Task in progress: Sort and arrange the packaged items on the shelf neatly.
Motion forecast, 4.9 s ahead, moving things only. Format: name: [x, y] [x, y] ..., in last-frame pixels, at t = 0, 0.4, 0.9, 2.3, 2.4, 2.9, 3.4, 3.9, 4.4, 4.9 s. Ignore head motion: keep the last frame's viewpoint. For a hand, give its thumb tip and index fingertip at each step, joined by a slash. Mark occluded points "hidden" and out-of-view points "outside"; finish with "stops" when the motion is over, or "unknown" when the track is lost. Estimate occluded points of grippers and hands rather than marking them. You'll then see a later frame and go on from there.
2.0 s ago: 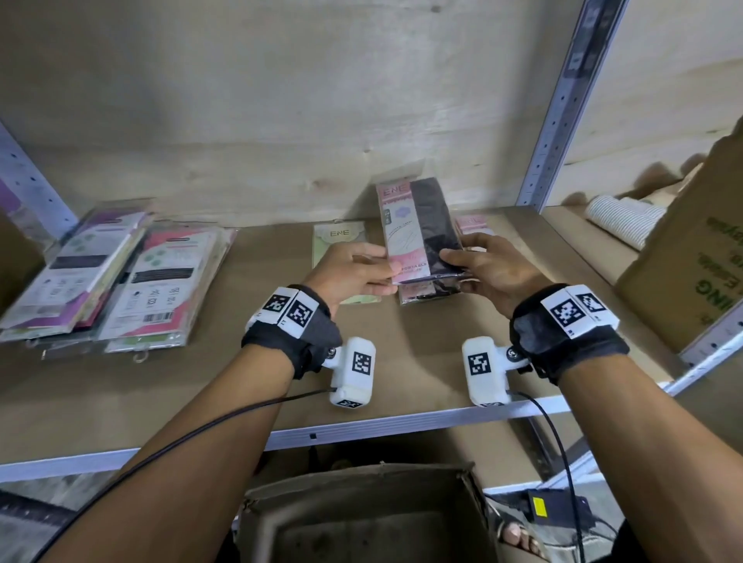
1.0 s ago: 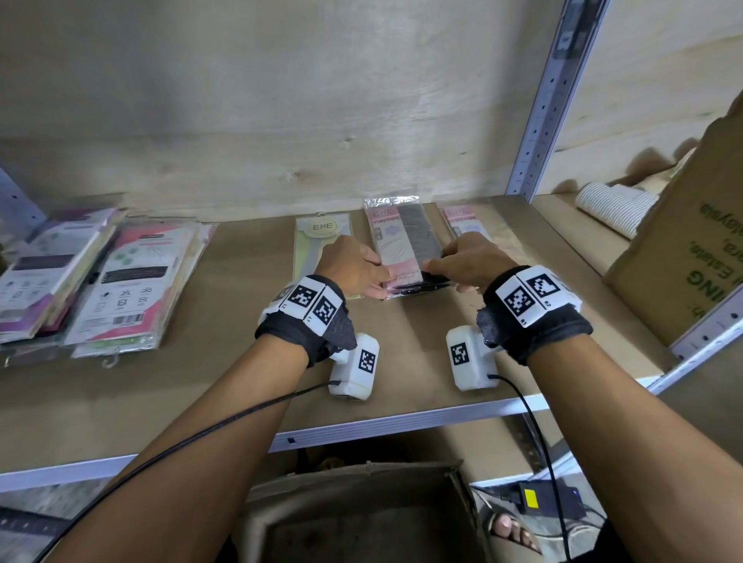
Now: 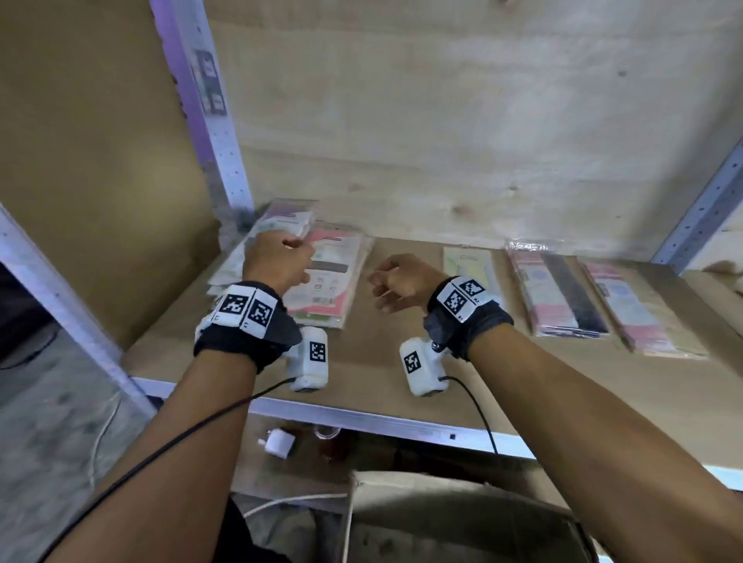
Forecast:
pink-labelled beige stocking packet: [324, 270] [328, 272] [376, 263] [463, 324] [469, 325] [468, 327] [483, 297] [485, 273] [523, 258] [647, 277]
left hand: [309, 244]/[312, 252] [275, 255]/[277, 262] [354, 229]/[342, 225] [411, 244]/[403, 258] [415, 247]/[408, 258] [422, 241]/[410, 278] [448, 258]/[444, 287] [445, 246]/[455, 268] [499, 278]/[505, 275] [640, 305]/[622, 297]
right hand: [368, 278]/[373, 281] [317, 296]/[353, 278] [403, 269]/[404, 269] [512, 337]/[502, 335] [523, 338]/[509, 333] [531, 350]/[511, 339] [522, 314]/[512, 315] [518, 302]/[512, 294] [542, 282]/[543, 284] [689, 305]/[695, 298]

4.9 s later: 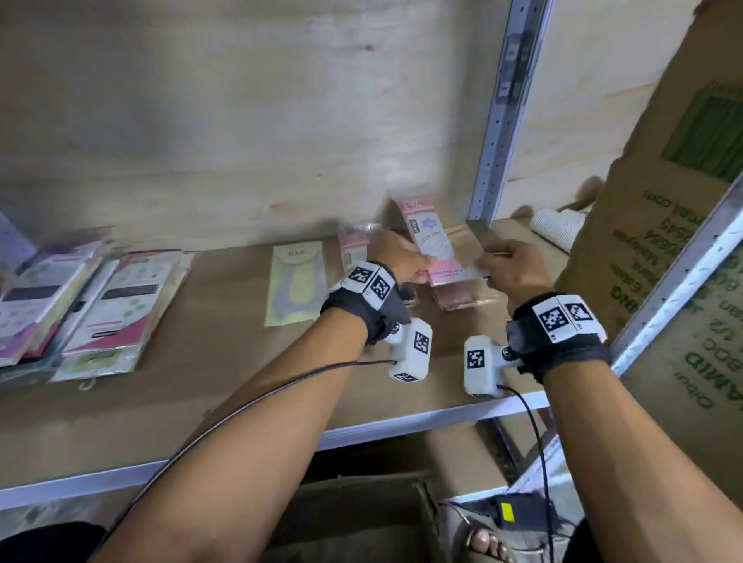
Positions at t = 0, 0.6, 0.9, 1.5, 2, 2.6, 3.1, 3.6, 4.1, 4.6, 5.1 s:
pink-labelled beige stocking packet: [440, 238] [450, 264] [445, 260] stops
pink-labelled beige stocking packet: [123, 302] [123, 302] [123, 302] [123, 302] [123, 302] [143, 314] [204, 256] [266, 287] [289, 305] [325, 301] [326, 302]
left hand: [433, 266]/[424, 261] [447, 283]/[423, 256] [446, 266]/[424, 260] [188, 262]/[194, 266] [27, 305]/[32, 313] [64, 327]/[70, 324] [169, 287]/[173, 276] [245, 291]/[256, 292] [225, 255]/[227, 263] [247, 295]/[258, 286] [229, 256]/[227, 302]
right hand: [472, 256]/[479, 248] [482, 286]/[483, 280] [482, 281]/[488, 273] [322, 291]/[318, 288] [134, 314]/[151, 320] [172, 331]/[184, 320] [232, 208]/[221, 240] [281, 309]/[283, 306] [308, 304]/[315, 303] [359, 272]/[378, 272] [365, 276]/[378, 276]

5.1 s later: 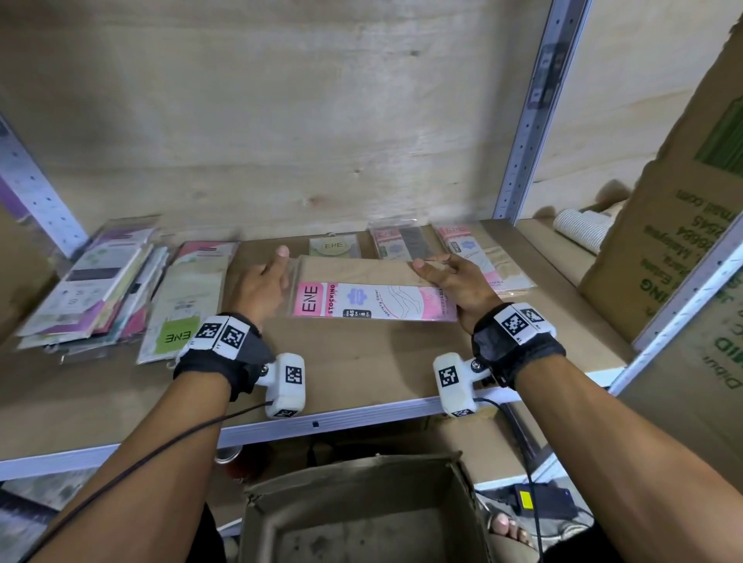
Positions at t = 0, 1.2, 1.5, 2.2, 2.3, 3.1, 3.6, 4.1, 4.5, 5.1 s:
pink-labelled beige stocking packet: [371, 289] [363, 263] [369, 262] [391, 240] [405, 232] [487, 254] [484, 254] stops
left hand: [284, 243]/[281, 286] [314, 242]/[342, 288] [363, 289]/[364, 296] [380, 261]/[377, 258] [394, 251]/[390, 250] [486, 273]/[470, 260] [479, 271]/[456, 256] [480, 270]/[460, 259] [389, 246]/[385, 243] [132, 278]/[136, 281]
right hand: [411, 265]/[420, 266] [411, 270]/[410, 261] [392, 276]/[404, 265] [425, 265]/[431, 252] [443, 256]/[444, 246] [528, 275]/[531, 268] [524, 278]/[527, 275] [525, 278]/[529, 275] [480, 251]/[477, 249] [237, 303]/[235, 304]

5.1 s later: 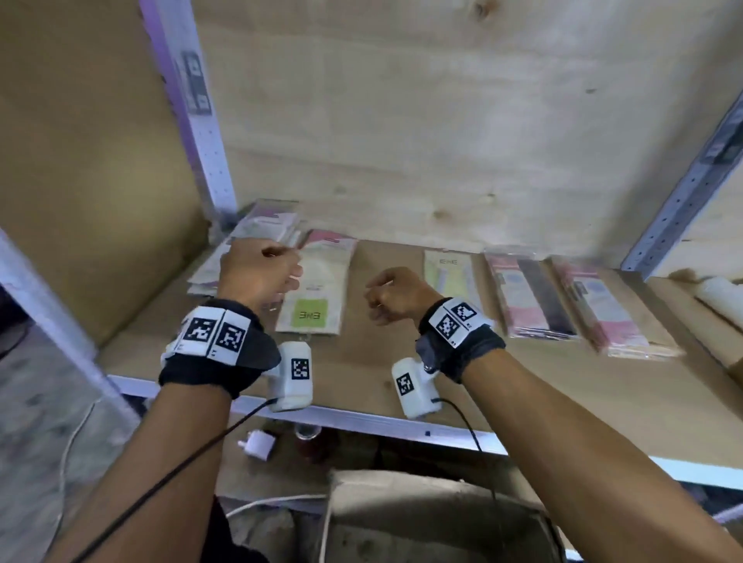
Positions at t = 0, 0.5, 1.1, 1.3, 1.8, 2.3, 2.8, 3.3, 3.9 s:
pale green ENE sock packet: [317, 287] [316, 290] [387, 270] [421, 253] [451, 303] [448, 330] [453, 291] [456, 271] [456, 286]
left hand: [295, 255]/[299, 259] [269, 268]/[273, 272] [353, 295]/[365, 254] [398, 264]/[391, 262] [437, 294]/[439, 290] [418, 254]/[415, 263] [429, 251]/[420, 262] [442, 293]/[426, 284] [445, 304]/[424, 288]
right hand: [368, 298]/[368, 298] [325, 301]/[344, 278] [414, 263]/[407, 259] [452, 249]/[441, 257] [475, 320]/[468, 318] [475, 342]/[474, 340] [486, 322]/[480, 316] [478, 305]/[478, 291] [474, 308]/[486, 294]

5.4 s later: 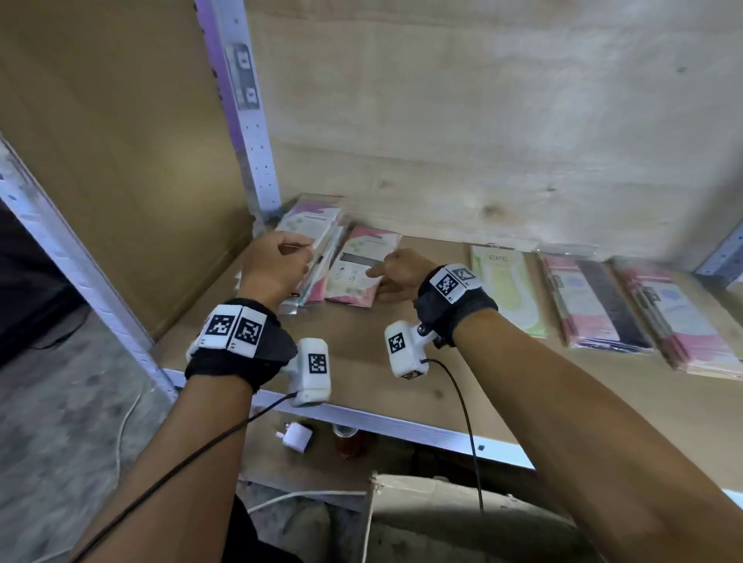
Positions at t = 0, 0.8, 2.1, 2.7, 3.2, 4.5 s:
pink-labelled black stocking packet: [361, 266] [397, 253] [514, 353] [518, 356] [515, 350] [588, 269]
left hand: [309, 252]/[316, 245] [381, 223]/[381, 249] [461, 264]/[456, 282] [477, 268]/[475, 285] [471, 266]/[463, 297] [579, 297]/[558, 278]
right hand: [368, 274]/[375, 271] [437, 279]/[435, 271] [577, 376]/[555, 345] [589, 379]/[560, 346] [596, 374]/[558, 343] [620, 302]/[633, 289]

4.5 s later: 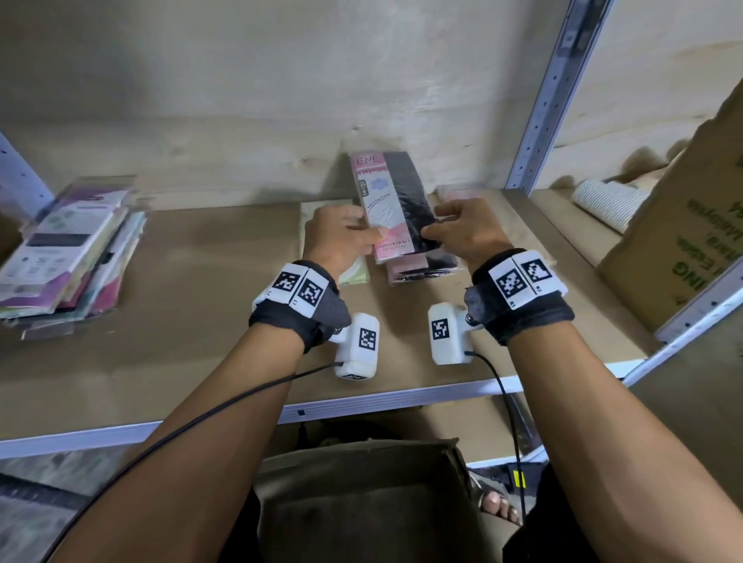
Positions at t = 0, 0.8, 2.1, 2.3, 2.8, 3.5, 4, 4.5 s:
pink-labelled black stocking packet: [395, 204] [413, 229] [402, 225] stops
purple-labelled beige stocking packet: [56, 244] [56, 244] [69, 244] [72, 241] [137, 240] [248, 256] [322, 279] [349, 278]
left hand: [385, 235]/[369, 219] [407, 244]/[387, 231] [13, 272]/[17, 281] [12, 283]/[16, 286] [54, 250]/[54, 258] [198, 234]/[205, 227] [228, 200]/[226, 208] [244, 201]/[244, 231]
right hand: [421, 231]/[435, 215] [448, 245]/[453, 235] [93, 265]/[88, 267] [67, 279]/[67, 277] [155, 253]/[148, 258] [245, 289]/[252, 232] [351, 280]/[335, 254] [390, 272]/[380, 261]

